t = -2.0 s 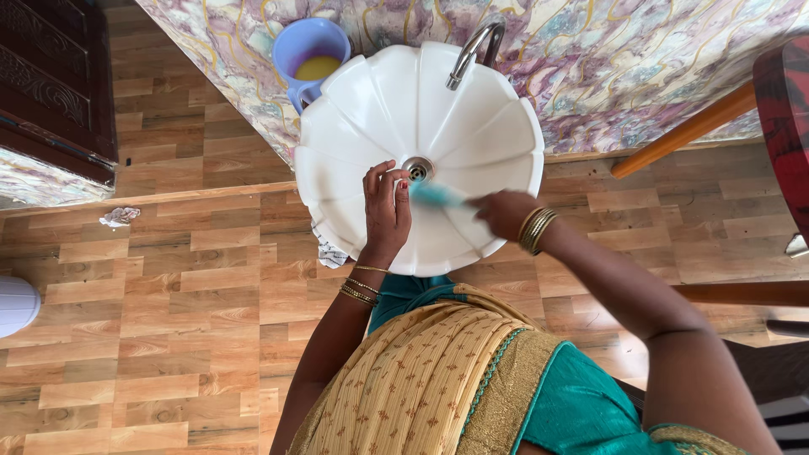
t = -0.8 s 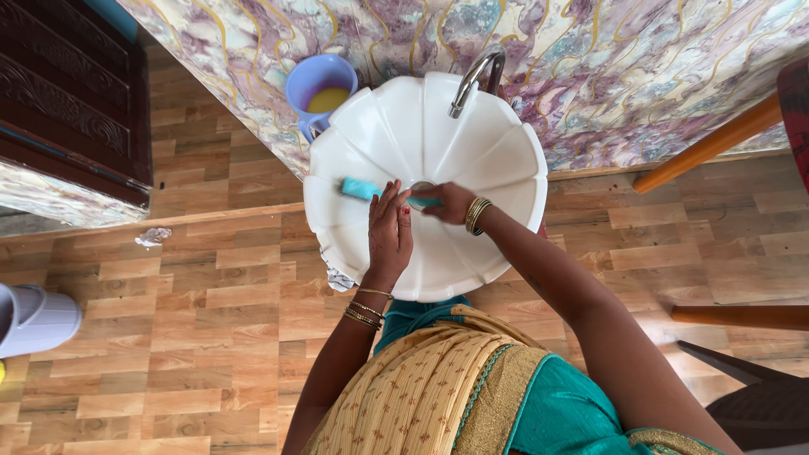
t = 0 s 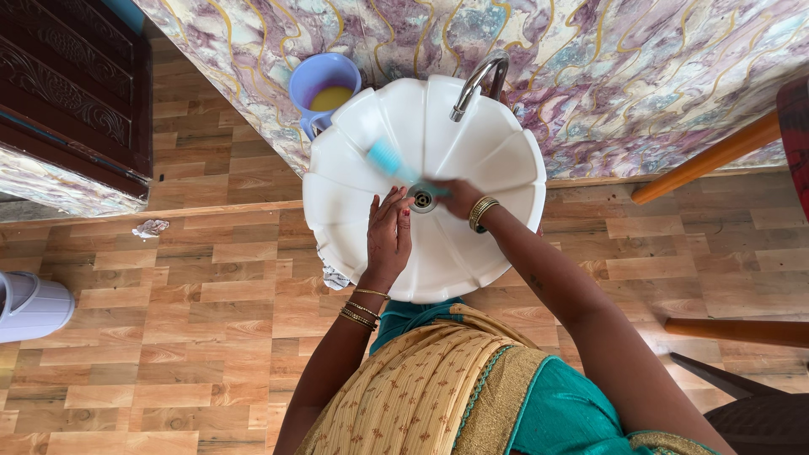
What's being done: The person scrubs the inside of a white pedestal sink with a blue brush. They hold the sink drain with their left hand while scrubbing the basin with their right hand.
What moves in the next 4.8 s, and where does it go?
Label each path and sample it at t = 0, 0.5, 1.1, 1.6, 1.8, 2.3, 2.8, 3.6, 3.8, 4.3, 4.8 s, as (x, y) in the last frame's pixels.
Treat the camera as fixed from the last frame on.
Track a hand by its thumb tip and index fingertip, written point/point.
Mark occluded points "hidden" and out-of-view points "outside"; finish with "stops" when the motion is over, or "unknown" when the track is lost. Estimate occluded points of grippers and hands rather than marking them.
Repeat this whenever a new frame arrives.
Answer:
blue scrub brush: (403, 171) (402, 177) (370, 208) (371, 206) (423, 163) (428, 154) (429, 160) (425, 218) (458, 213) (477, 210) (487, 139)
right hand: (436, 196)/(425, 175) (437, 201)/(422, 176) (439, 222)/(420, 204) (434, 213)/(422, 203) (449, 185)/(445, 172) (451, 181)/(450, 170) (454, 186)/(457, 178) (458, 230)/(458, 226) (491, 215)/(490, 213) (512, 212)/(513, 210) (510, 167)/(510, 164)

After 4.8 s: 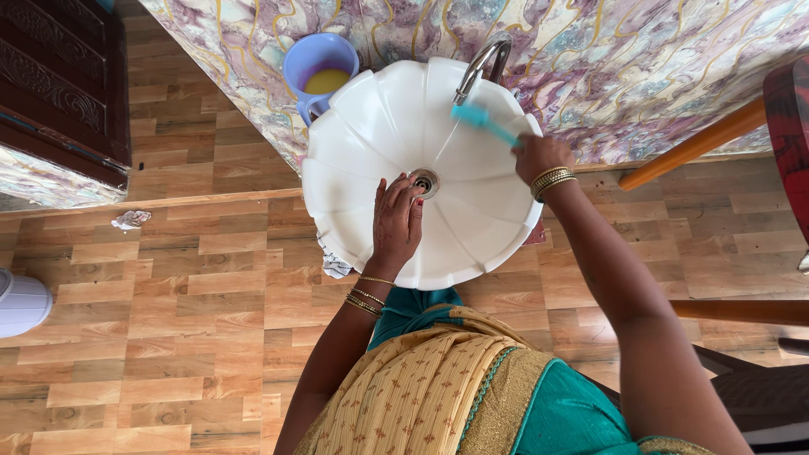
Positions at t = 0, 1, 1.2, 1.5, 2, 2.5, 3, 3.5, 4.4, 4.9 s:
blue scrub brush: (490, 126) (451, 111) (391, 170) (430, 113) (435, 114) (436, 114) (434, 120) (426, 134) (421, 141) (419, 145)
left hand: (418, 198)/(421, 190) (421, 200)/(425, 195) (423, 200)/(426, 197) (422, 200)/(426, 195) (424, 199)/(428, 195) (419, 196)/(413, 174) (420, 196)/(414, 169) (421, 198)/(416, 171) (420, 200)/(416, 178) (419, 199)/(416, 178)
right hand: (514, 155)/(513, 153) (465, 155)/(476, 140) (429, 201)/(421, 173) (456, 162)/(449, 141) (459, 166)/(455, 143) (465, 161)/(464, 139) (459, 163)/(456, 140) (457, 171)/(449, 148) (453, 178)/(445, 154) (452, 181)/(444, 156)

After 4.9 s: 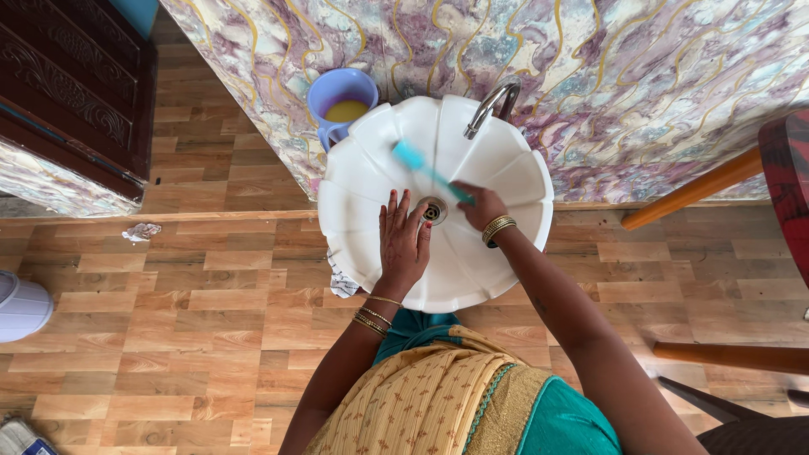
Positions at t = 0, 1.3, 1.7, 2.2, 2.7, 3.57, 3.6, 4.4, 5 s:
blue scrub brush: (429, 172) (390, 203) (417, 178) (417, 184) (412, 193) (475, 167) (470, 174) (494, 224) (530, 190)
right hand: (459, 208)/(452, 184) (442, 230)/(432, 211) (449, 213)/(443, 191) (450, 217)/(443, 199) (446, 220)/(436, 197) (493, 210)/(491, 192) (493, 212)/(491, 195) (534, 240)/(526, 230) (560, 222)/(551, 211)

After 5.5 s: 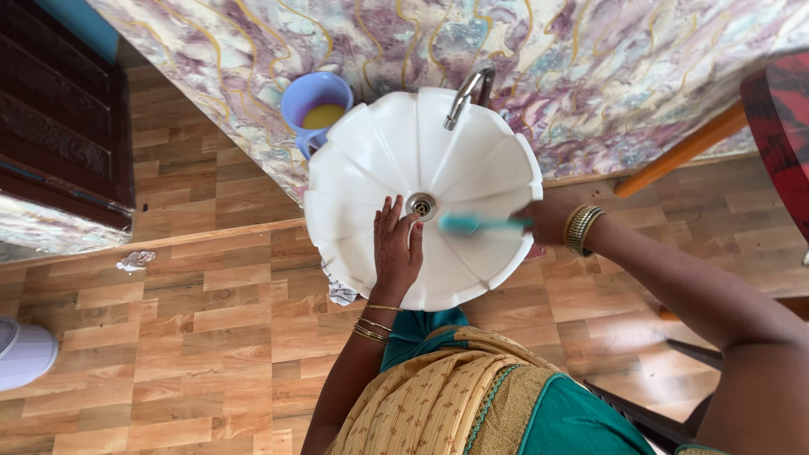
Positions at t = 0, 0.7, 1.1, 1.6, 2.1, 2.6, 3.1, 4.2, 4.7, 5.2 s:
blue scrub brush: (485, 224) (489, 146) (485, 139) (480, 146) (457, 198) (448, 171) (425, 134) (421, 179) (399, 137) (388, 162)
right hand: (532, 226)/(516, 216) (519, 186)/(511, 169) (518, 176)/(510, 156) (506, 186)/(502, 163) (495, 211)/(483, 195) (479, 193)/(471, 176) (448, 174)/(451, 150) (444, 212)/(445, 189) (423, 178)/(425, 150) (412, 202)/(407, 177)

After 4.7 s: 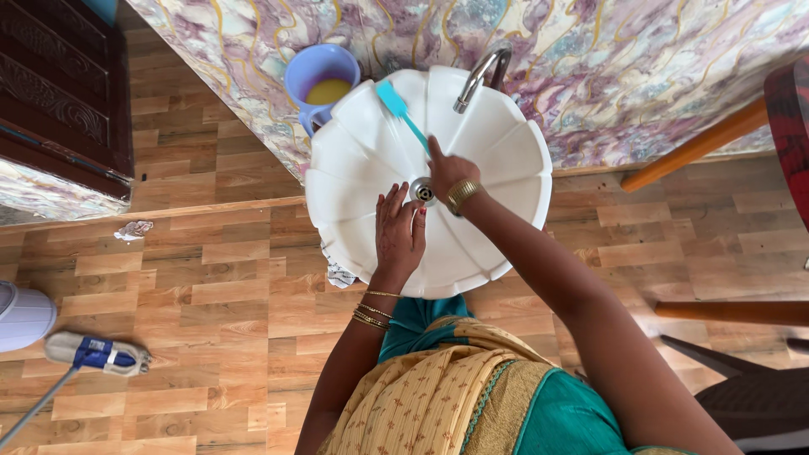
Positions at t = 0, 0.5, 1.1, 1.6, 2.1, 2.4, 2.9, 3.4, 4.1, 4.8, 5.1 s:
blue scrub brush: (408, 121) (396, 147) (369, 173) (396, 129) (431, 134) (373, 214) (433, 247) (471, 248) (521, 181) (376, 236) (428, 154)
right hand: (430, 166)/(434, 137) (417, 190)/(413, 164) (415, 207)/(404, 183) (422, 181)/(420, 152) (450, 186)/(451, 165) (435, 228)/(426, 215) (474, 236)/(463, 233) (525, 233)/(513, 231) (556, 192)/(567, 195) (442, 245)/(429, 234) (455, 191)/(450, 174)

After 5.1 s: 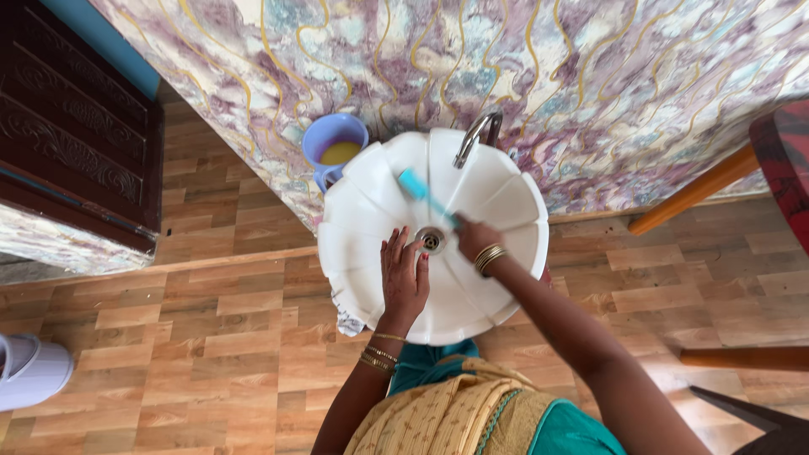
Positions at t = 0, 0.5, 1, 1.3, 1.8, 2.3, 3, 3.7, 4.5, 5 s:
blue scrub brush: (430, 201) (426, 201) (440, 187) (381, 240) (380, 240) (419, 232) (437, 280) (518, 215) (508, 198) (477, 184)
right hand: (457, 235)/(452, 220) (450, 235)/(454, 218) (455, 228)/(460, 201) (425, 261)/(415, 242) (427, 265)/(417, 249) (448, 263)/(437, 237) (479, 291)/(459, 275) (552, 250)/(537, 231) (533, 243)/(528, 224) (505, 223)/(499, 202)

